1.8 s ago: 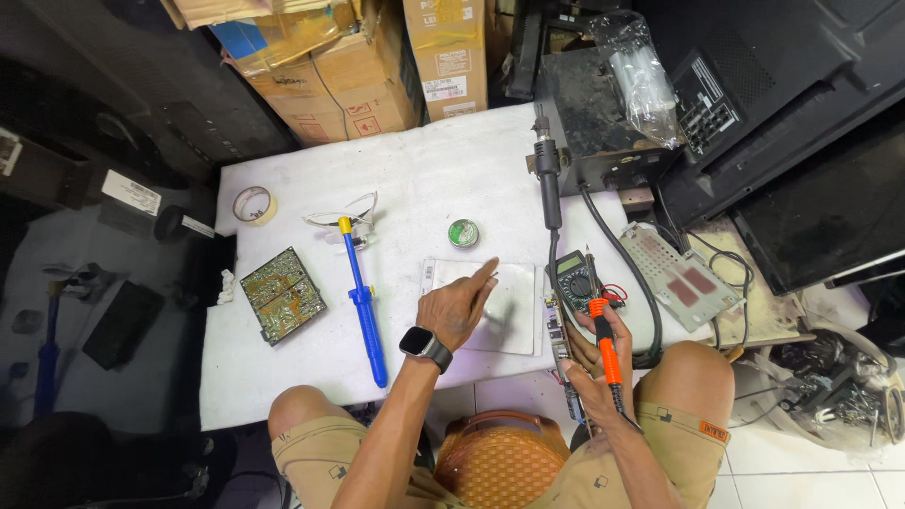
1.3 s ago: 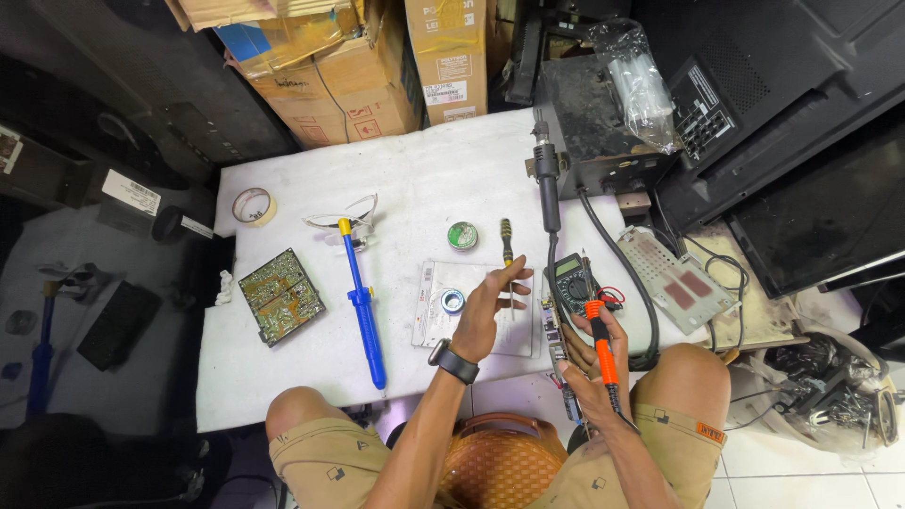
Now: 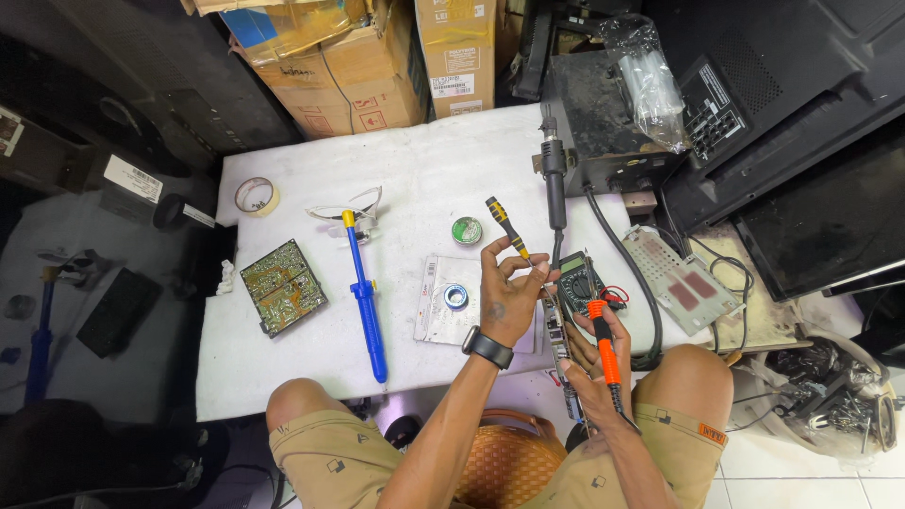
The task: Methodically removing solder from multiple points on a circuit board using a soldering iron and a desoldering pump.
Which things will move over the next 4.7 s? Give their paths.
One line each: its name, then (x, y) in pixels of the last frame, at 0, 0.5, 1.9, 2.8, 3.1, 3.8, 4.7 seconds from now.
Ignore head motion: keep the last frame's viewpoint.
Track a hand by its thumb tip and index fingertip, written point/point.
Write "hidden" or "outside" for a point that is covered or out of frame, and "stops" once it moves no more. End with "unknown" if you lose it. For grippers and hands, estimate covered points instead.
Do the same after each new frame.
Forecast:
orange-handled soldering iron: (601, 329) (601, 330) (537, 337) (482, 327) (474, 321) (490, 377) (489, 376)
large green circuit board: (559, 336) (559, 334) (529, 353) (508, 349) (507, 333) (500, 323) (502, 325)
black and yellow screwdriver: (516, 242) (520, 239) (455, 260) (421, 273) (416, 269) (406, 271) (408, 271)
left hand: (543, 264)/(515, 245) (546, 263)/(515, 244) (482, 291)/(482, 290) (448, 302)/(450, 296) (442, 301)/(443, 290) (432, 297)/(432, 294) (434, 299)/(434, 297)
right hand: (563, 360)/(604, 312) (563, 362)/(601, 312) (494, 375)/(537, 324) (457, 361)/(471, 318) (461, 354)/(462, 313) (490, 388)/(488, 365) (486, 388)/(483, 367)

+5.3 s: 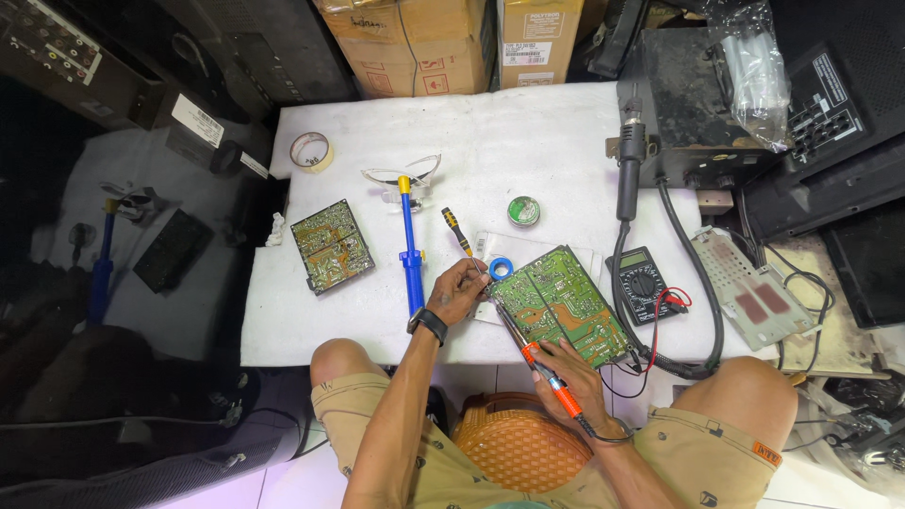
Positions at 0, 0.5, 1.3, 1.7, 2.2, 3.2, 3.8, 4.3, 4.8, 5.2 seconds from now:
orange-handled soldering iron: (542, 363) (546, 360) (569, 342) (646, 303) (656, 297) (620, 304) (548, 358) (542, 364) stops
large green circuit board: (560, 312) (560, 313) (568, 309) (584, 285) (589, 279) (585, 293) (560, 313) stops
black and yellow screwdriver: (464, 243) (456, 246) (459, 237) (502, 204) (510, 195) (503, 195) (455, 251) stops
left hand: (488, 277)/(487, 273) (486, 276)/(485, 271) (493, 261)/(490, 258) (544, 233)/(536, 225) (554, 222)/(547, 215) (536, 232)/(532, 226) (487, 276)/(483, 277) stops
right hand: (536, 373)/(534, 353) (544, 371)/(541, 349) (548, 370)/(559, 340) (613, 340)/(650, 285) (625, 333)/(661, 280) (592, 341)/(622, 287) (544, 372)/(538, 355) (539, 376)/(530, 363) stops

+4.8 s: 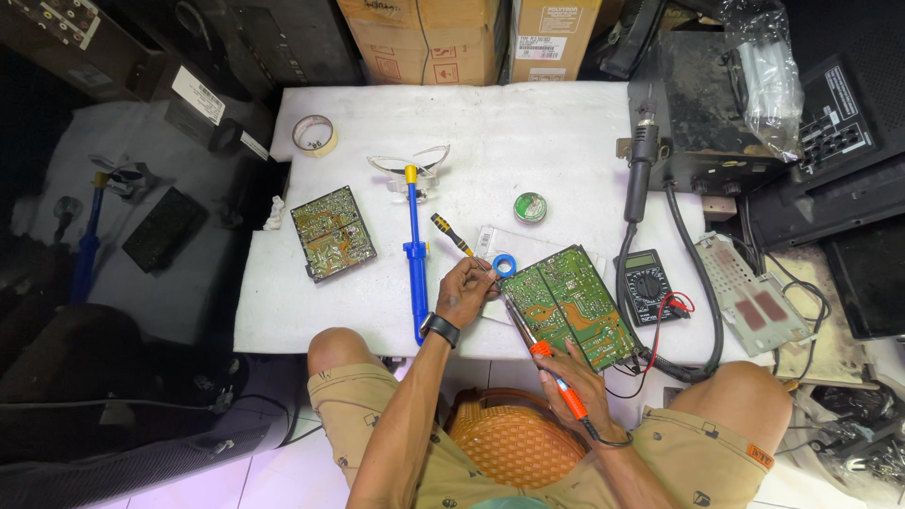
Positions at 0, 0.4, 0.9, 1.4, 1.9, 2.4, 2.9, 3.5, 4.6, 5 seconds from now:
orange-handled soldering iron: (549, 362) (549, 363) (547, 364) (547, 364) (547, 363) (548, 363) (551, 358) (630, 328) (641, 309) (635, 308)
large green circuit board: (570, 312) (571, 312) (570, 311) (571, 312) (572, 311) (570, 312) (570, 311) (590, 300) (593, 286) (591, 289)
black and yellow screwdriver: (461, 245) (462, 244) (461, 244) (462, 243) (462, 244) (465, 252) (457, 247) (494, 232) (534, 209) (536, 206)
left hand: (495, 273)/(490, 275) (495, 272)/(491, 272) (495, 273)/(490, 273) (495, 273)/(490, 273) (494, 274)/(490, 272) (495, 278)/(493, 274) (490, 270)/(487, 269) (532, 259)/(527, 256) (551, 249)/(548, 246) (549, 248)/(544, 249)
right hand: (547, 372)/(537, 360) (546, 375)/(537, 361) (545, 375)/(536, 362) (546, 375)/(536, 362) (545, 374)/(535, 363) (544, 375)/(535, 360) (543, 374)/(540, 355) (612, 345)/(627, 317) (621, 327)/(644, 298) (615, 328)/(637, 298)

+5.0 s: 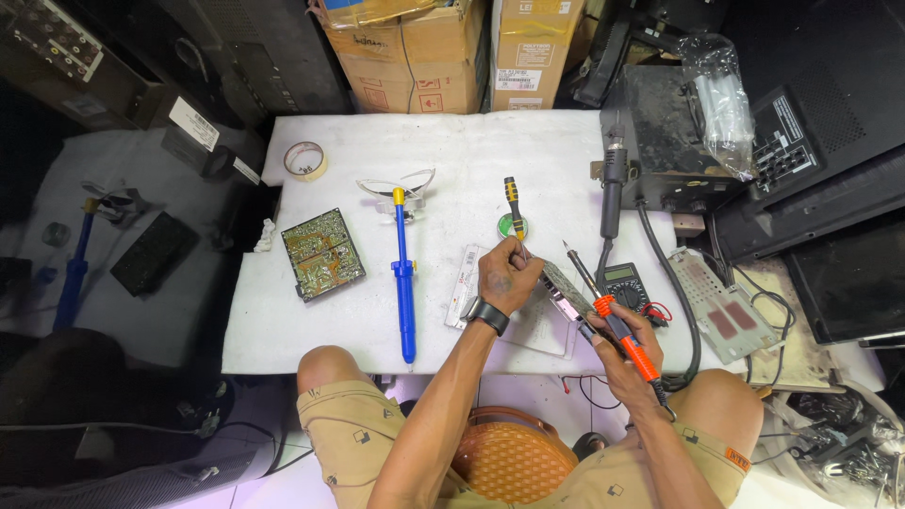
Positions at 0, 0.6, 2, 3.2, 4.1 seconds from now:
orange-handled soldering iron: (612, 318) (634, 312) (617, 319) (542, 363) (538, 382)
large green circuit board: (571, 301) (578, 294) (573, 300) (551, 322) (551, 320)
black and yellow screwdriver: (518, 223) (492, 237) (494, 227) (455, 267) (454, 273)
left hand: (531, 263)/(526, 264) (528, 256)/(528, 250) (531, 249)/(530, 260) (480, 283)/(467, 279) (478, 286)/(467, 288)
right hand: (595, 338)/(615, 309) (615, 327)/(636, 299) (599, 339)/(618, 308) (526, 381)/(533, 358) (538, 399)/(528, 380)

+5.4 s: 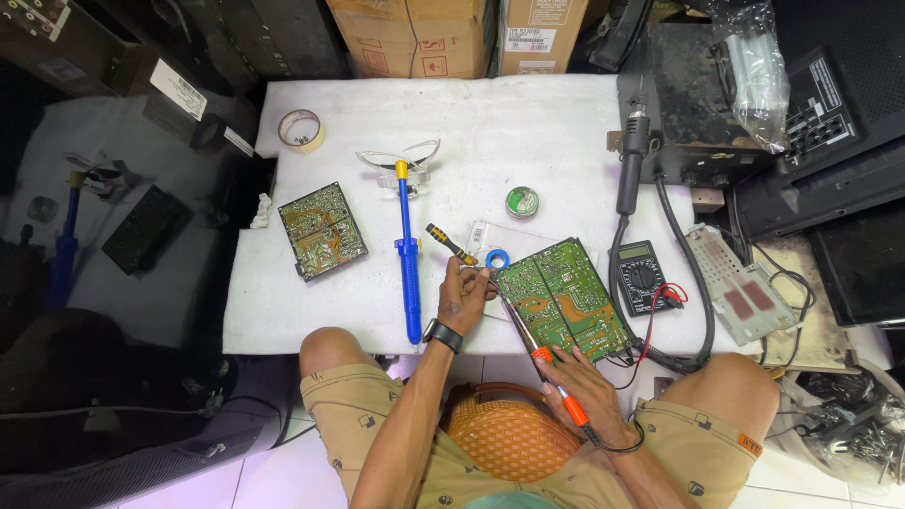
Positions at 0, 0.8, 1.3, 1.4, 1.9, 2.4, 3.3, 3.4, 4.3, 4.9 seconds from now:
orange-handled soldering iron: (549, 366) (549, 367) (551, 365) (557, 363) (594, 360) (661, 332) (663, 329) (666, 327) (670, 320) (659, 324)
large green circuit board: (564, 304) (565, 304) (565, 304) (564, 304) (575, 306) (595, 292) (596, 286) (599, 286) (606, 284) (593, 283)
black and yellow screwdriver: (461, 253) (461, 253) (466, 262) (463, 259) (472, 247) (524, 252) (548, 258) (552, 258) (547, 243) (519, 224)
left hand: (487, 270)/(473, 272) (488, 270)/(475, 272) (491, 273)/(485, 268) (489, 271)/(483, 266) (504, 262)/(495, 256) (557, 274)/(543, 248) (566, 260)/(552, 242) (570, 254)/(556, 241) (572, 248)/(554, 228) (551, 242)/(538, 232)
right hand: (549, 383)/(540, 364) (550, 383)/(540, 362) (552, 381)/(542, 360) (554, 380)/(547, 359) (569, 381)/(585, 360) (641, 341)/(657, 331) (643, 337)/(660, 327) (647, 335)/(663, 325) (652, 330)/(669, 317) (639, 336)/(656, 324)

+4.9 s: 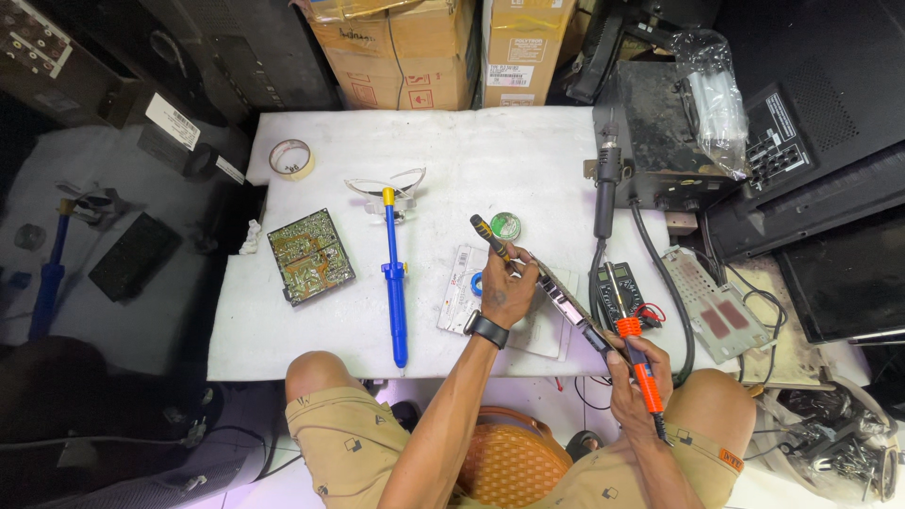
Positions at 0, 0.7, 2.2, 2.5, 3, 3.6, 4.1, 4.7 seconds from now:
orange-handled soldering iron: (633, 342) (606, 359) (522, 372) stops
large green circuit board: (570, 304) (557, 317) (545, 319) stops
black and yellow screwdriver: (499, 247) (479, 260) (451, 281) (451, 280) (451, 280) (450, 282) (446, 284) (443, 275)
left hand: (530, 265)/(517, 255) (514, 280)/(500, 266) (479, 298)/(464, 291) (478, 300)/(464, 291) (477, 300)/(464, 292) (477, 301)/(464, 294) (468, 294)/(460, 291) (462, 283)/(458, 284)
right hand: (615, 354)/(631, 342) (577, 379)/(596, 356) (517, 389)/(512, 374) (517, 388)/(510, 374) (514, 389)/(514, 374) (521, 385)/(514, 370) stops

